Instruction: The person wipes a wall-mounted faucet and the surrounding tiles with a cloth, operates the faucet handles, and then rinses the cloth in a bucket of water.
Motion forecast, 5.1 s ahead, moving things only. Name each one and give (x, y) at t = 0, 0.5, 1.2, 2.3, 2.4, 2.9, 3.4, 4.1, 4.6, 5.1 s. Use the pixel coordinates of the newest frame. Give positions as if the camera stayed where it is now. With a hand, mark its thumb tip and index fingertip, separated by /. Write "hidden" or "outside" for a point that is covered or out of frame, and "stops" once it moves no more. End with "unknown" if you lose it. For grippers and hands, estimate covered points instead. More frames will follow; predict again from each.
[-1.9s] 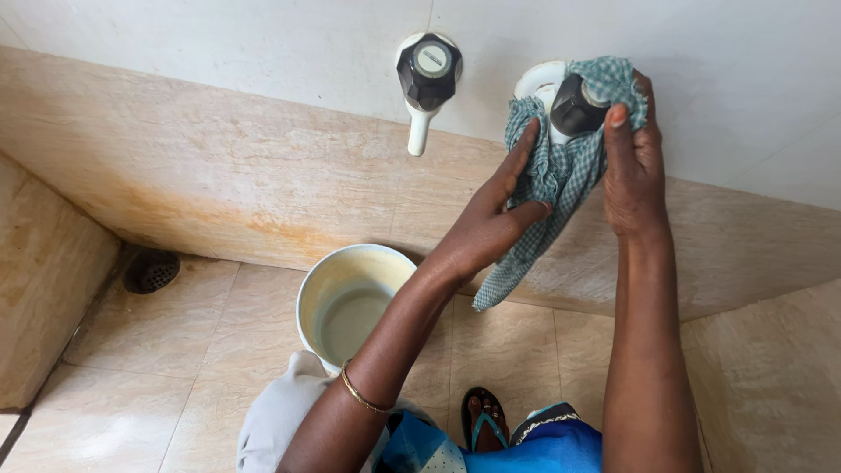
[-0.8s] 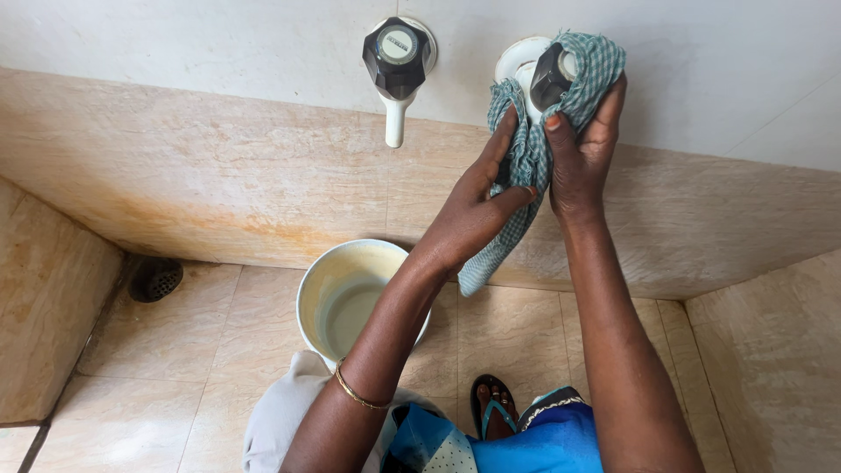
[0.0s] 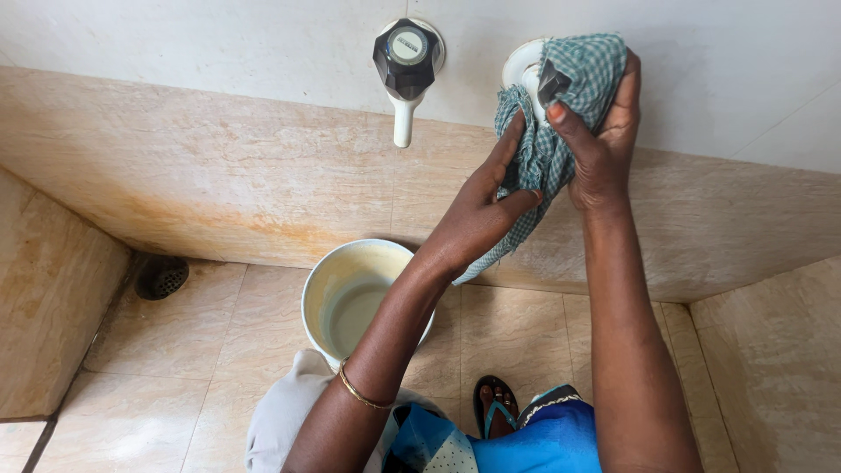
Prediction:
green checkered cloth: (543, 151) (551, 160) (604, 156) outside outside outside outside outside outside outside
left hand: (535, 200)/(516, 113) (535, 202)/(516, 117) (504, 197)/(521, 153) (311, 111)/(332, 27) (314, 110)/(331, 7) outside outside outside outside outside
right hand: (552, 111)/(602, 44) (593, 43)/(576, 70) (771, 44)/(722, 27) outside outside outside outside outside outside outside

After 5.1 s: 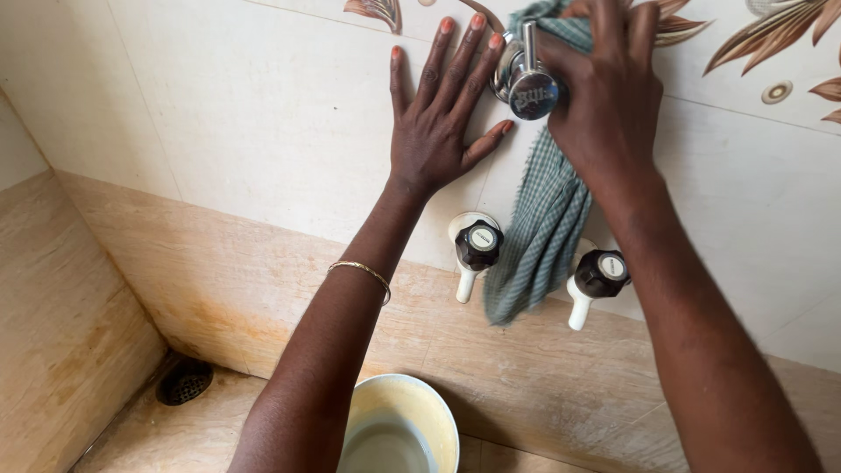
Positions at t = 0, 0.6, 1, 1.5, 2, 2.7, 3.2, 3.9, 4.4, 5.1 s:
green checkered cloth: (549, 191) (541, 196) (531, 202) (543, 200) (514, 241) (507, 264) (508, 269) stops
right hand: (555, 78)/(535, 47) (562, 110)/(549, 48) (549, 123)/(567, 47) (557, 106)/(559, 37) (537, 172)/(560, 106) (521, 182)/(544, 114) (533, 179)/(523, 133) (529, 169)/(521, 126) (528, 181)/(536, 123) (526, 161)/(525, 112)

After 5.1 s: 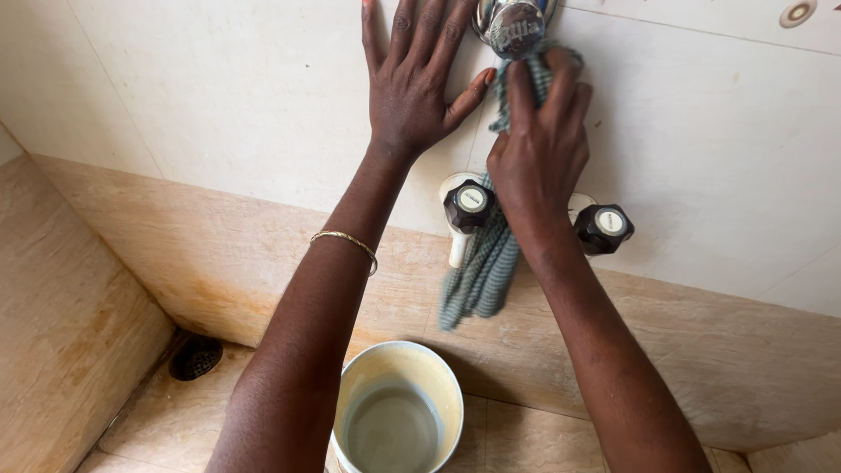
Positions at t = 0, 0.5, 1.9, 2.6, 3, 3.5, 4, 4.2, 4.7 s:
green checkered cloth: (495, 236) (483, 167) (469, 118) (468, 125) (469, 125) (468, 141) (467, 144) (473, 145) (471, 152)
left hand: (493, 73)/outside (459, 111)/(445, 48) outside outside outside (472, 36)/outside (470, 38)/outside (474, 47)/(474, 13) (481, 64)/(479, 31)
right hand: (516, 115)/(512, 58) (474, 122)/(490, 51) (510, 54)/outside (515, 36)/outside (513, 46)/outside (512, 52)/outside (507, 62)/outside (505, 65)/outside (522, 59)/outside

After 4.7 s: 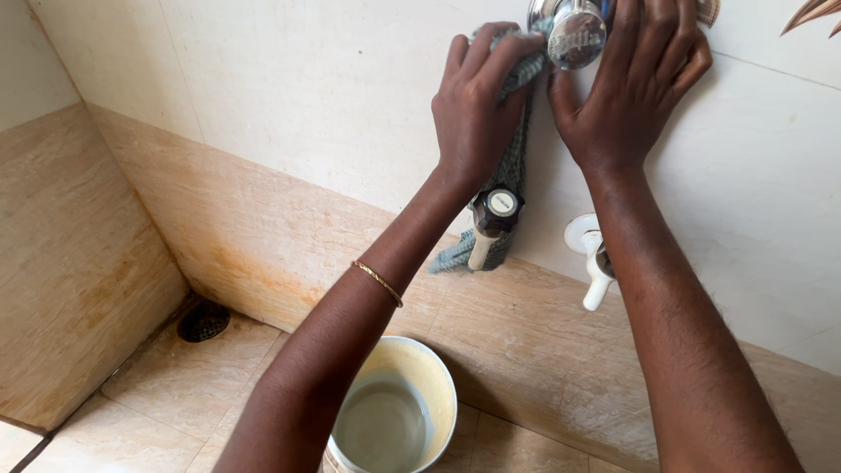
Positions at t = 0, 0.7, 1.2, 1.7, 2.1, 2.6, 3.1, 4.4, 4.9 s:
green checkered cloth: (510, 158) (515, 164) (513, 161) (524, 157) (524, 167) (527, 165) (531, 174) hidden (504, 127)
left hand: (533, 73)/(537, 40) (544, 72)/(546, 31) (538, 68)/(535, 38) (537, 48)/(526, 24) (527, 107)/(559, 66) (526, 125)/(561, 64) (541, 107)/(571, 57) unknown
right hand: (573, 74)/(635, 5) (600, 61)/outside (596, 69)/(635, 6) (591, 68)/(638, 8) (595, 69)/(635, 8) (608, 71)/(642, 6) (610, 67)/(640, 6) (613, 62)/outside (606, 62)/outside

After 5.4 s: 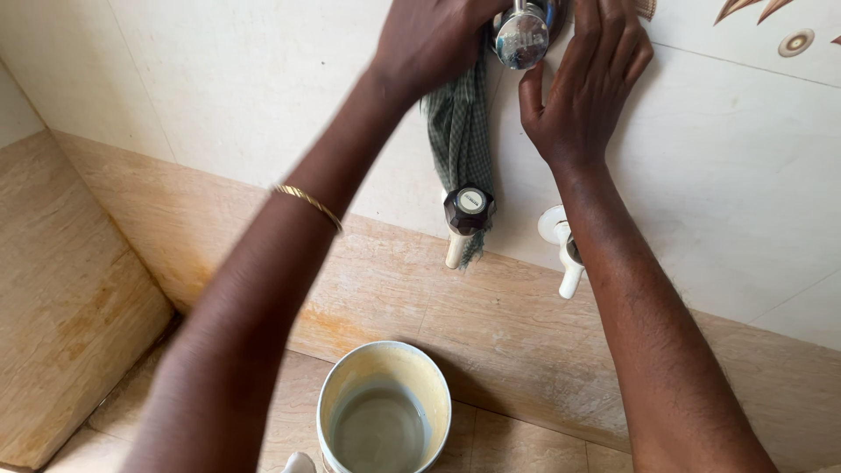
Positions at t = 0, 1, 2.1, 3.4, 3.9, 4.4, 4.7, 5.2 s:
green checkered cloth: (460, 131) (460, 166) (448, 189) (484, 212) (497, 204) (491, 201) (490, 199) (488, 188)
left hand: (481, 16)/(508, 0) (456, 99)/(494, 66) (475, 112)/(510, 71) (518, 94)/(526, 32) (511, 113)/(520, 51) (510, 118)/(507, 62) (509, 119)/(495, 81) (489, 110)/(447, 40)
right hand: (545, 62)/(588, 1) (560, 66)/(578, 3) (561, 75)/(578, 7) (558, 52)/(580, 9) (553, 53)/(575, 10) (560, 51)/(572, 24) (560, 53)/(570, 22) (555, 55)/(561, 22)

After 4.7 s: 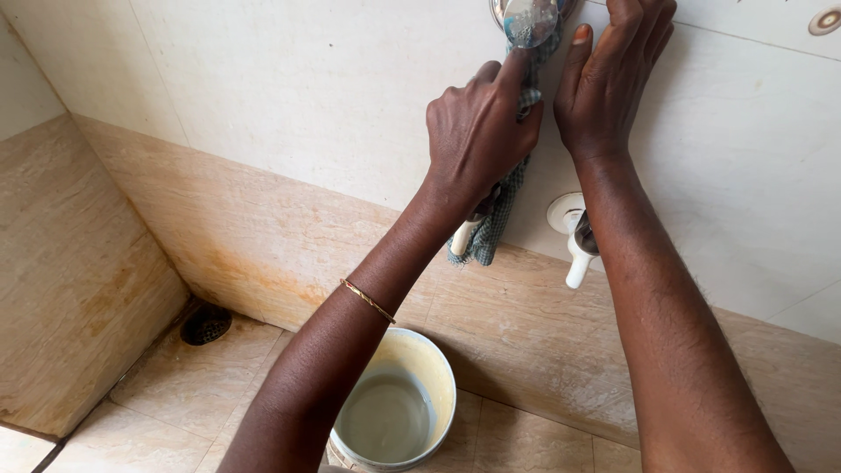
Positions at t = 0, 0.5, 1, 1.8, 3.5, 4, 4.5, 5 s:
green checkered cloth: (507, 187) (506, 174) (511, 189) (509, 186) hidden (462, 177) (463, 139) (456, 183)
left hand: (530, 101)/(518, 60) (510, 92)/(469, 14) (541, 111)/(511, 34) (516, 106)/(484, 23) unknown
right hand: (591, 30)/outside (585, 32)/outside (586, 35)/outside (579, 41)/outside (560, 50)/outside (560, 46)/outside (552, 49)/outside (545, 62)/outside

